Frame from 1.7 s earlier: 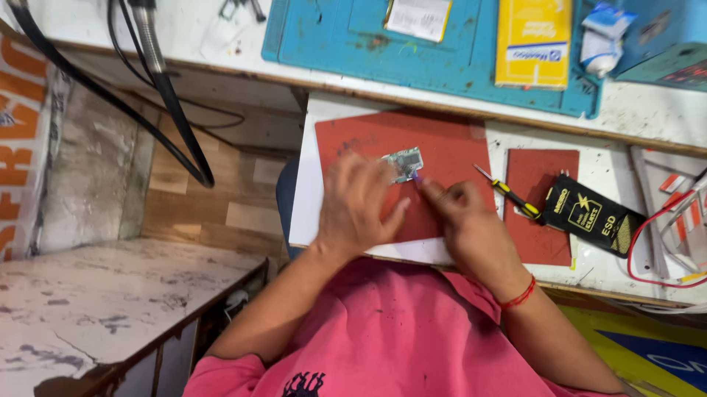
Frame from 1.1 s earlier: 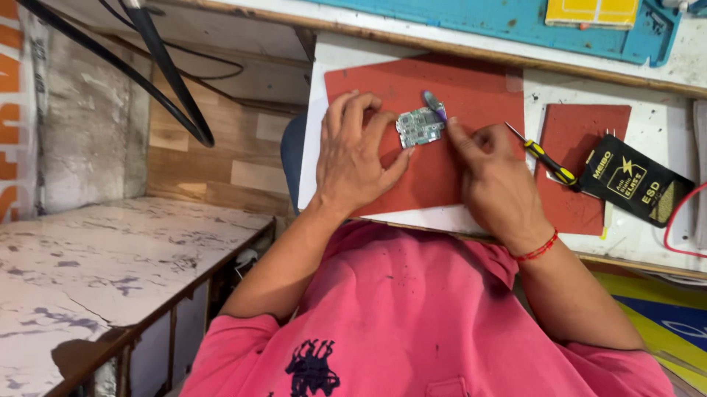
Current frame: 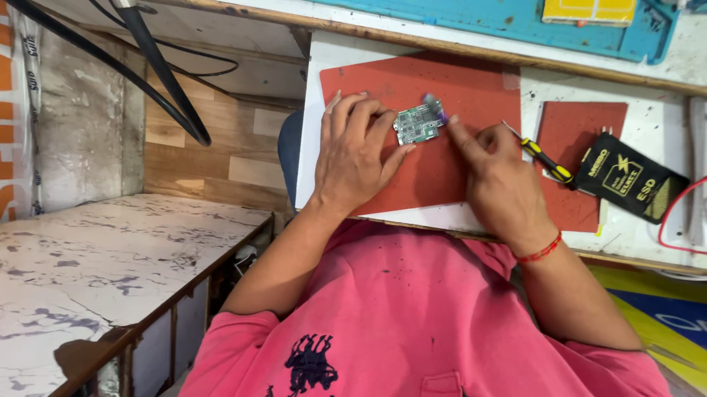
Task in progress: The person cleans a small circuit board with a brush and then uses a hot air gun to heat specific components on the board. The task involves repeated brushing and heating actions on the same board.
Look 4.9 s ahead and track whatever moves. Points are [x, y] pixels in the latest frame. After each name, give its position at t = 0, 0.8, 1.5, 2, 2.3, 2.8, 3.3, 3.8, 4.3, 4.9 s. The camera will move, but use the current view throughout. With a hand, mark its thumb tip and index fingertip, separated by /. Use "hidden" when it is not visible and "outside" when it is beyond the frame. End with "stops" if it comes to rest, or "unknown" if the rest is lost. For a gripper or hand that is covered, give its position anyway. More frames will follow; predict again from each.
small green circuit board: [418, 124] [427, 126] [427, 124] [430, 122] [433, 118] [434, 107] [434, 122] [434, 125] [436, 115] [435, 122]
purple toothbrush: [441, 114] [418, 146] [417, 147] [420, 145] [437, 131] [651, 123] [625, 49] outside [430, 129] [433, 143]
left hand: [412, 148]/[393, 112] [411, 154]/[398, 117] [411, 151]/[402, 116] [414, 151]/[404, 115] [418, 146]/[405, 110] [421, 137]/[407, 101] [421, 150]/[408, 114] [420, 151]/[408, 119] [418, 144]/[408, 113] [419, 150]/[411, 116]
right hand: [478, 165]/[450, 125] [466, 185]/[429, 146] [467, 186]/[429, 143] [464, 190]/[432, 142] [470, 177]/[445, 135] [625, 192]/[660, 138] [589, 52]/[650, 11] [566, 26]/outside [475, 172]/[444, 131] [477, 183]/[445, 143]

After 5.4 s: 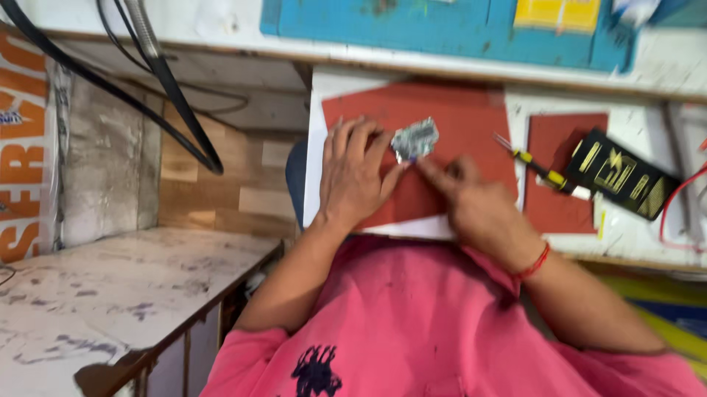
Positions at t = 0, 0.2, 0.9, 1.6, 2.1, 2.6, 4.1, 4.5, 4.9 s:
purple toothbrush: [413, 158] [412, 155] [405, 161] [430, 134] [400, 155] [401, 158] [429, 128] [407, 154] [402, 164]
left hand: [404, 167]/[388, 136] [406, 162]/[388, 131] [401, 165]/[383, 132] [398, 171]/[383, 135] [394, 167]/[380, 133] [399, 169]/[378, 128] [398, 176]/[377, 146] stops
right hand: [459, 198]/[424, 156] [454, 184]/[420, 148] [456, 187]/[416, 154] [466, 171]/[438, 130] [445, 186]/[409, 148] [442, 184]/[403, 145] [465, 177]/[441, 140] [450, 190]/[416, 157] [449, 188]/[413, 156]

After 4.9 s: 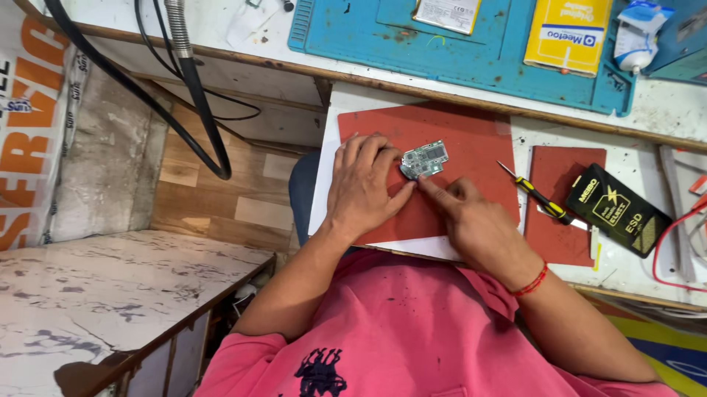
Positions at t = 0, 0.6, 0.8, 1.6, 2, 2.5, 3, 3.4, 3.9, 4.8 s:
purple toothbrush: [414, 174] [434, 137] [437, 139] [415, 160] [432, 135] [426, 142] [420, 163] [441, 141] [441, 147] [413, 167]
right hand: [458, 201]/[426, 167] [466, 180]/[444, 142] [467, 183]/[445, 146] [458, 189]/[428, 156] [466, 182]/[441, 144] [461, 186]/[433, 151] [458, 198]/[430, 160] [467, 199]/[441, 159] [466, 199]/[442, 162] [448, 195]/[421, 160]

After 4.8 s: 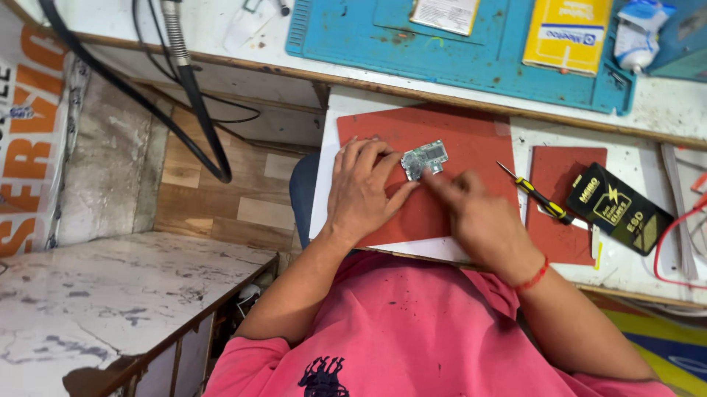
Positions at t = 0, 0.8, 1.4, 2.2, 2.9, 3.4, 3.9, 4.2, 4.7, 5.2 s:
small green circuit board: [424, 160] [422, 164] [421, 167] [419, 155] [420, 161] [414, 143] [417, 141] [418, 141] [418, 148] [422, 151]
purple toothbrush: [421, 168] [438, 161] [439, 147] [426, 154] [436, 144] [411, 139] [411, 155] [437, 146] [419, 155] [411, 166]
left hand: [411, 188]/[396, 156] [416, 187]/[398, 159] [413, 192]/[397, 164] [409, 183]/[395, 150] [411, 183]/[398, 147] [406, 175]/[390, 142] [404, 168]/[392, 139] [405, 164]/[391, 141] [409, 171]/[396, 140] [406, 175]/[393, 141]
right hand: [456, 196]/[430, 161] [458, 192]/[438, 167] [457, 186]/[440, 159] [461, 189]/[436, 152] [459, 182]/[440, 148] [450, 185]/[421, 148] [459, 178]/[429, 148] [471, 177]/[442, 143] [461, 186]/[434, 150] [452, 194]/[423, 157]

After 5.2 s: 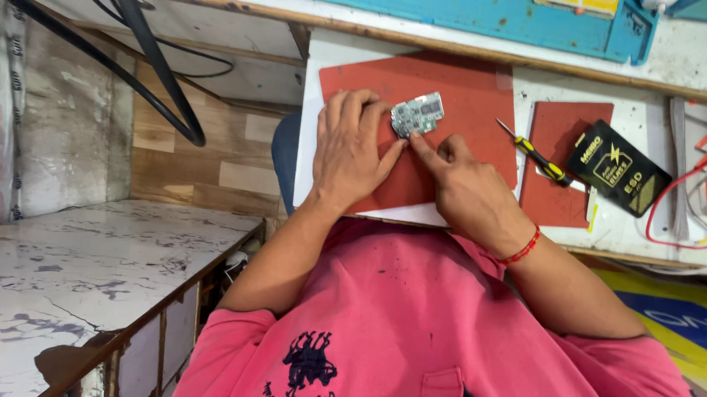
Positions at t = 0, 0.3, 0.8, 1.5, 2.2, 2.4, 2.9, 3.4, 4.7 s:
purple toothbrush: [405, 132] [416, 130] [441, 90] [439, 88] [435, 92] [437, 97] [434, 85] [430, 105] [469, 142]
right hand: [450, 161]/[419, 121] [449, 167]/[420, 132] [463, 153]/[437, 112] [464, 154]/[436, 118] [459, 150]/[435, 115] [467, 161]/[441, 120] [449, 148]/[432, 107] [461, 158]/[440, 123] [460, 95]/[475, 59]

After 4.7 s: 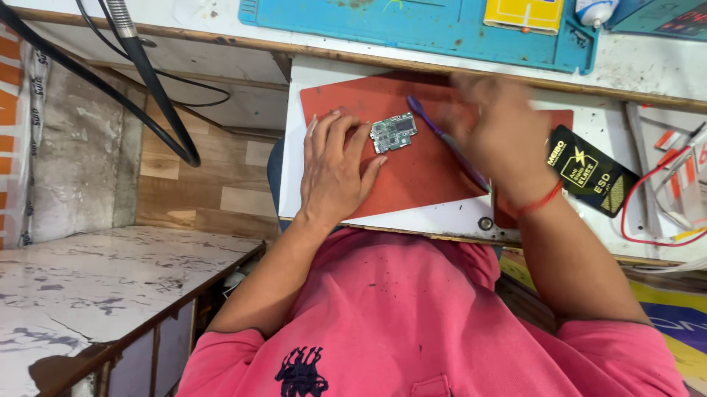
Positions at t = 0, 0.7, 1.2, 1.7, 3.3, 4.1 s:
small green circuit board: [393, 132] [407, 131] [407, 131] [407, 131] [407, 131] [412, 104]
purple toothbrush: [447, 142] [447, 142] [447, 142] [447, 142] [472, 115] [424, 107]
yellow Meetoo box: [524, 14] [461, 132] [427, 198] outside hidden hidden
left hand: [385, 161]/[370, 124] [403, 168]/[383, 136] [398, 206]/[387, 168] outside [109, 323]/[95, 327] [409, 122]/[389, 88]
right hand: [445, 114]/[459, 81] [464, 117]/[473, 86] [453, 191]/[430, 160] [415, 163]/[409, 116] [469, 128]/[489, 115] [457, 139]/[431, 115]

